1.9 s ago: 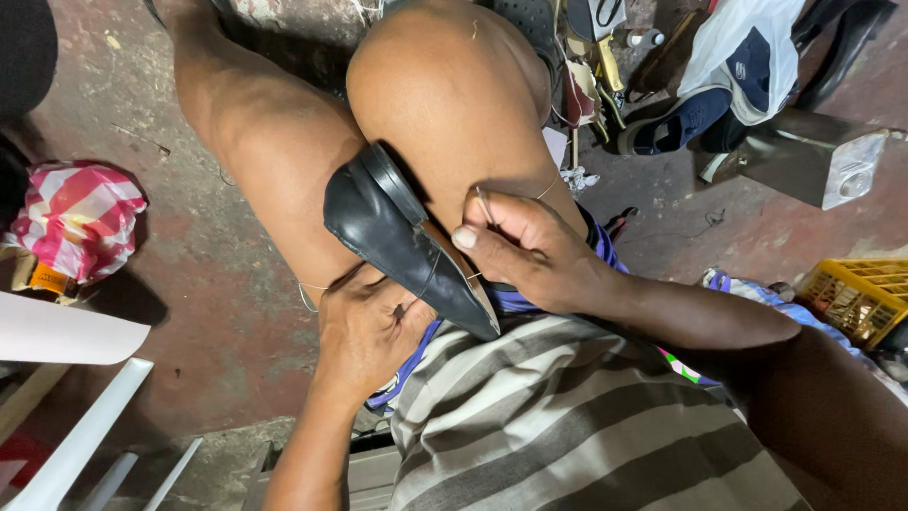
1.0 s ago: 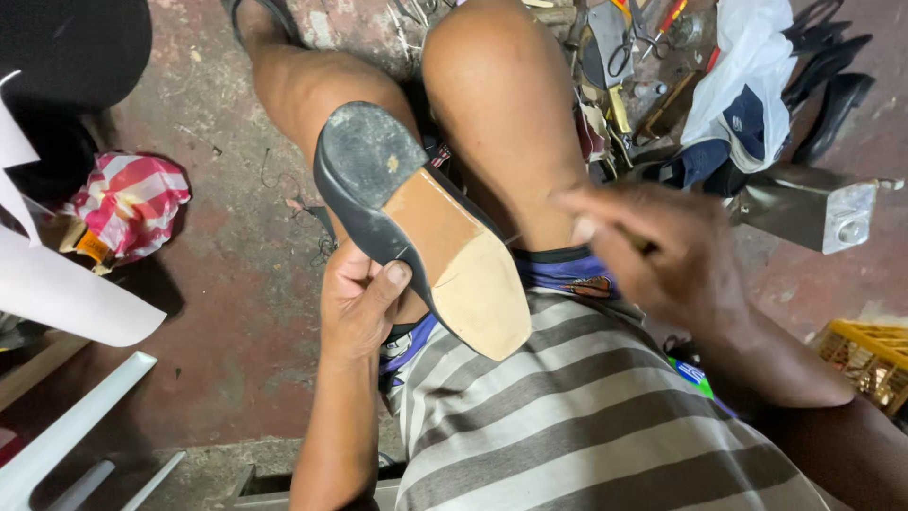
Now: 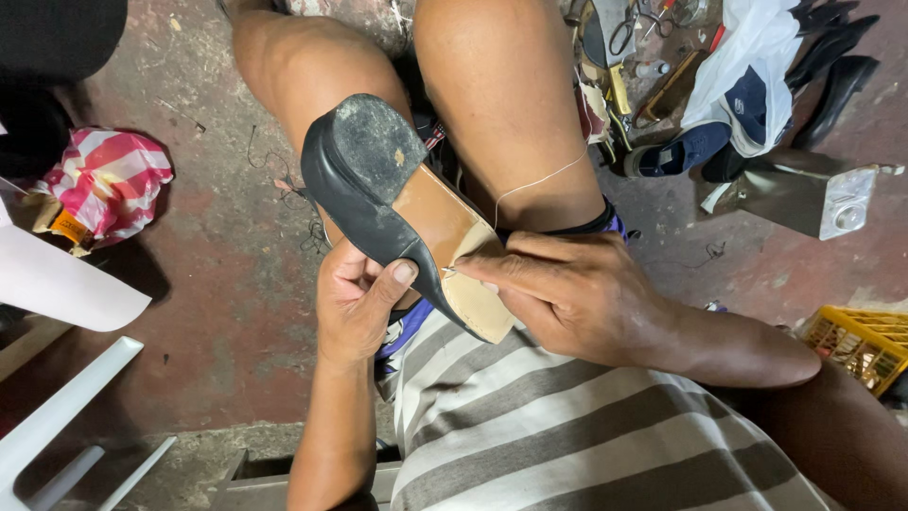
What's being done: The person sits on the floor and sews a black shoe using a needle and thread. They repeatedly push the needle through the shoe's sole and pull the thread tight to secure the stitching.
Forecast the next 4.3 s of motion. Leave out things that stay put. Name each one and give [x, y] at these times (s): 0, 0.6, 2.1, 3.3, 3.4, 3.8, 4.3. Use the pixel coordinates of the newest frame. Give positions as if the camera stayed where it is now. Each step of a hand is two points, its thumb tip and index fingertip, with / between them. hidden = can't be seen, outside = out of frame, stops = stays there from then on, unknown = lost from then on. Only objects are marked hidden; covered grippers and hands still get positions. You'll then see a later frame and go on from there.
black leather shoe: [403, 216] [425, 210] [431, 219] [429, 209] [438, 207] [440, 205] [437, 200]
sewing awl with yellowish handle: [482, 275] [507, 245] [492, 243] [505, 234] [514, 232] [523, 223] [512, 231]
white sewing thread: [518, 189] [519, 190] [348, 236] [387, 270] [368, 269] [427, 258] [428, 260]
left hand: [406, 266]/[408, 246] [413, 266]/[432, 243] [458, 274]/[452, 253] [332, 270]/[345, 276] [279, 271]/[287, 283] [430, 260]/[416, 242] [405, 230]/[419, 228]
right hand: [502, 284]/[468, 263] [518, 244]/[481, 236] [496, 245]/[483, 238] [509, 231]/[488, 229] [518, 231]/[497, 232] [513, 230]/[496, 223] [509, 235]/[490, 225]

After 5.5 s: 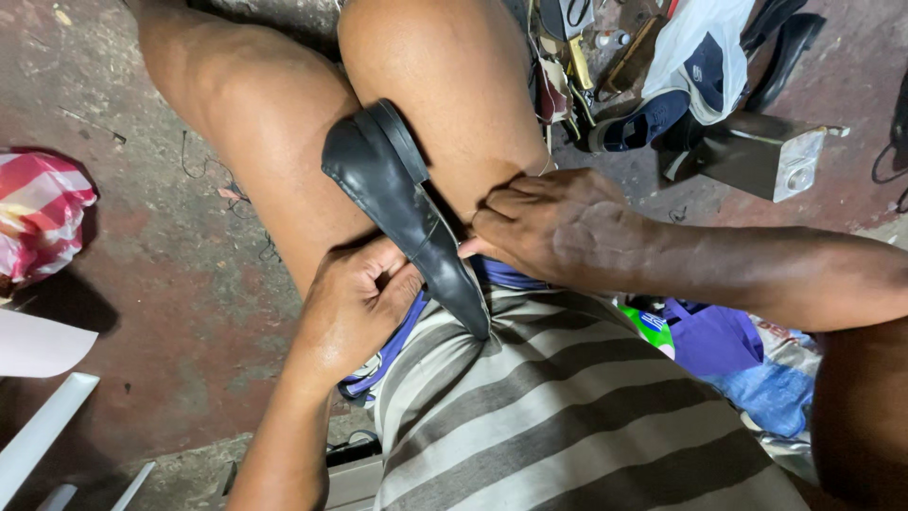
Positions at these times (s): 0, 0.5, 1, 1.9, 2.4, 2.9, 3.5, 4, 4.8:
sewing awl with yellowish handle: [490, 240] [529, 204] [544, 225] [539, 248] [486, 246] [494, 242] [503, 237] [500, 253] [488, 251]
white sewing thread: [465, 231] [479, 228] [503, 218] [476, 273] [449, 272] [506, 165] [469, 238] [479, 238] [462, 240]
left hand: [423, 266]/[426, 259] [441, 267]/[428, 252] [500, 255]/[494, 233] [474, 279]/[474, 188] [480, 289]/[424, 158] [481, 296]/[430, 156] [414, 269]/[405, 214] [421, 262]/[416, 250] [360, 267]/[349, 249]
right hand: [483, 255]/[494, 223] [508, 225]/[535, 202] [519, 259]/[538, 220] [519, 284]/[524, 283] [459, 252]/[472, 236] [772, 40]/[778, 47] [501, 240]/[464, 209] [457, 294]/[448, 211] [446, 294]/[434, 207]

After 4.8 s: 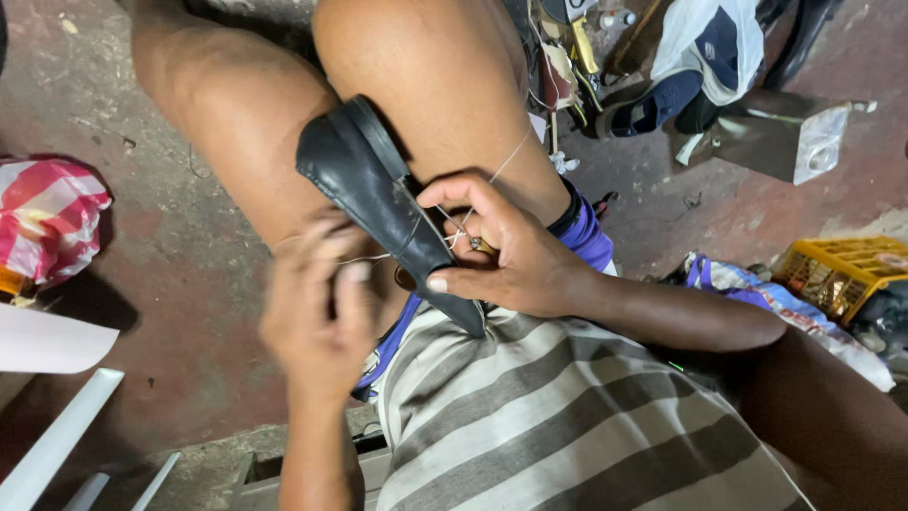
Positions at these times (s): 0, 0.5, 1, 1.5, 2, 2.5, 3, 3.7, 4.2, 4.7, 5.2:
black leather shoe: [393, 216] [384, 221] [389, 223] [388, 232] [364, 221] [364, 237] [362, 236] [389, 229] [387, 233] [390, 236] [396, 233]
sewing awl with yellowish handle: [478, 244] [483, 246] [549, 193] [485, 187] [586, 142] [446, 296] [449, 291] [469, 257] [475, 255] [463, 253] [462, 251]
white sewing thread: [451, 234] [449, 243] [478, 221] [453, 253] [425, 220] [459, 213] [463, 193] [472, 177] stops
left hand: [351, 265]/[338, 248] [396, 257]/[386, 275] [405, 277]/[403, 255] [406, 279]/[407, 263] [367, 264]/[366, 240] [364, 290]/[362, 250] [374, 290]/[368, 248] [391, 279]/[394, 248] [410, 281]/[406, 261] [412, 290]/[409, 268] [417, 289]/[415, 262]
right hand: [438, 288]/[423, 202] [468, 305]/[441, 193] [519, 173]/[517, 199] [456, 188]/[470, 213] [568, 134]/[537, 122] [477, 296]/[436, 283] [474, 291]/[433, 273] [484, 267]/[448, 247] [487, 251]/[451, 250] [470, 251]/[445, 244] [461, 251]/[447, 257]

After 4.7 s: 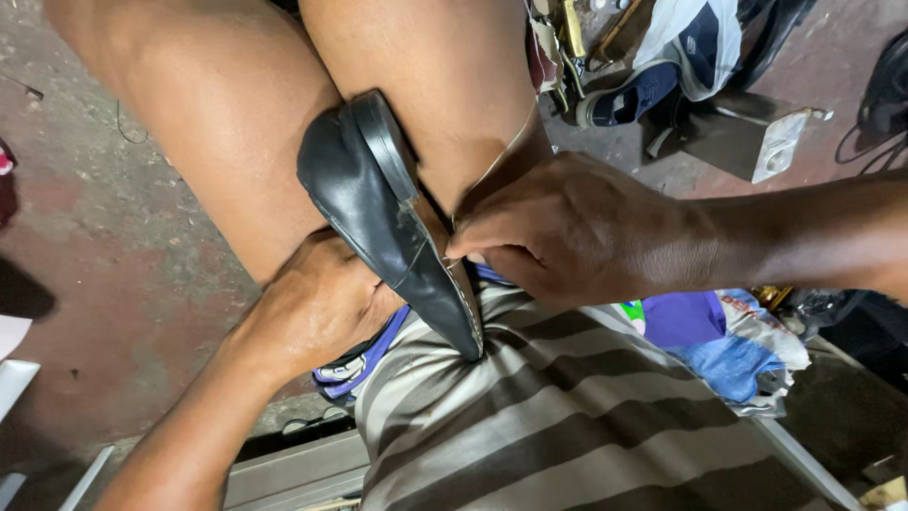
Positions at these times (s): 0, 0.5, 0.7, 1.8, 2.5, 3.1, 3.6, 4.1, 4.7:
black leather shoe: [390, 223] [397, 220] [398, 221] [397, 211] [410, 201] [393, 212] [390, 209] [391, 221] [404, 228]
sewing awl with yellowish handle: [480, 253] [478, 250] [467, 252] [460, 245] [507, 215] [484, 241] [469, 246] [477, 239] [562, 200]
white sewing thread: [490, 170] [494, 165] [494, 169] [503, 157] [380, 254] [292, 254] [498, 145] [501, 155] [489, 232]
left hand: [412, 286]/[410, 260] [417, 285]/[417, 254] [412, 282]/[412, 257] [417, 273]/[421, 242] [362, 277]/[355, 253] [368, 241]/[381, 246] [396, 265]/[393, 256] [404, 275]/[409, 260] [423, 277]/[373, 266]
right hand: [489, 252]/[460, 241] [476, 250]/[459, 255] [476, 251]/[451, 240] [464, 244]/[461, 235] [486, 227]/[470, 220] [473, 244]/[459, 233] [489, 250]/[463, 228] [458, 267]/[481, 220] [528, 219]/[588, 188]

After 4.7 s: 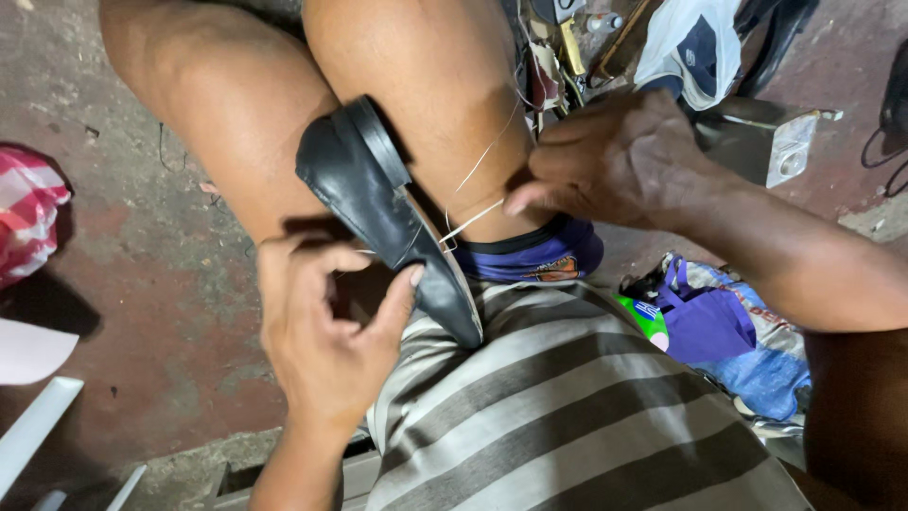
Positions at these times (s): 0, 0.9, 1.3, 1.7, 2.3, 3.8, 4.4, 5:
black leather shoe: [390, 220] [384, 205] [382, 210] [379, 201] [391, 208] [379, 221] [377, 224] [396, 227]
sewing awl with yellowish handle: [539, 189] [507, 244] [487, 247] [488, 240] [490, 230] [469, 245] [538, 173] [489, 197]
white sewing thread: [471, 221] [453, 251] [448, 265] [516, 162] [449, 230] [439, 240] [470, 219] [453, 232]
left hand: [412, 264]/[364, 256] [409, 252]/[411, 211] [474, 283]/[457, 153] [475, 281]/[446, 147] [381, 245]/[373, 201] [392, 264]/[393, 245] [398, 272]/[391, 252] [420, 297]/[404, 258]
right hand: [509, 209]/[562, 176] [490, 274]/[487, 265] [455, 260]/[458, 249] [774, 29]/[791, 20] [484, 229]/[446, 188] [456, 320]/[426, 189] [518, 178]/[515, 211] [466, 176]/[469, 206]

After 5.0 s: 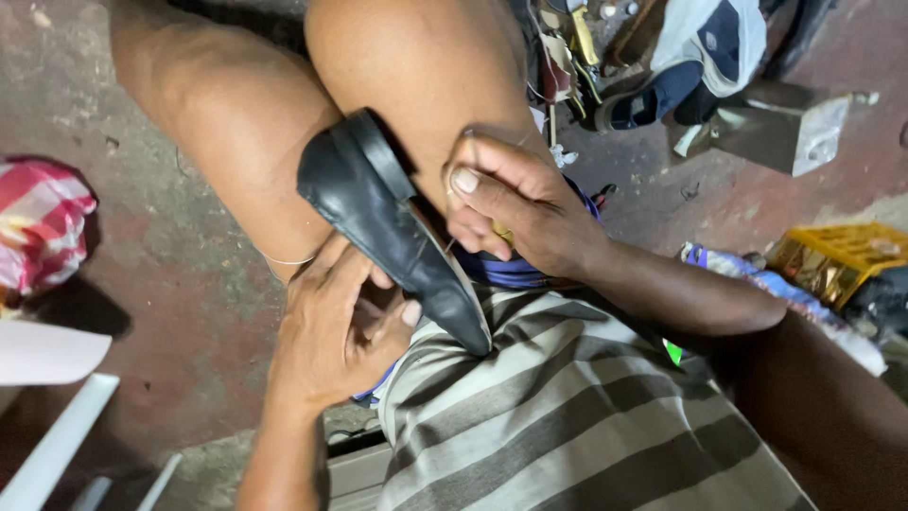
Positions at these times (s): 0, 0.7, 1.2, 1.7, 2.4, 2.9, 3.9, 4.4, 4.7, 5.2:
black leather shoe: [392, 230] [361, 226] [351, 228] [357, 223] [380, 222] [386, 223] [387, 223] [384, 224] [382, 224] [386, 211]
sewing awl with yellowish handle: [485, 199] [489, 257] [437, 279] [442, 266] [464, 238] [459, 235] [448, 235] [435, 244] [451, 238] [473, 210]
white sewing thread: [450, 234] [448, 206] [453, 182] [456, 169] [468, 161] [279, 247] [276, 248] [279, 246] [276, 237] [359, 266]
left hand: [417, 301]/[401, 261] [358, 270]/[364, 249] [361, 278]/[363, 237] [367, 272]/[368, 247] [399, 271]/[390, 243] [395, 275]/[388, 265] [406, 267]/[391, 255] [404, 266]/[391, 253] [391, 268]/[388, 243] [350, 285]/[328, 260]
right hand: [460, 178]/[465, 208] [502, 249]/[461, 245] [462, 277]/[416, 265] [470, 269]/[428, 252] [484, 229]/[443, 230] [458, 229]/[450, 238] [446, 232]/[434, 239] [431, 243]/[429, 235] [445, 233]/[444, 233] [454, 221]/[444, 213]

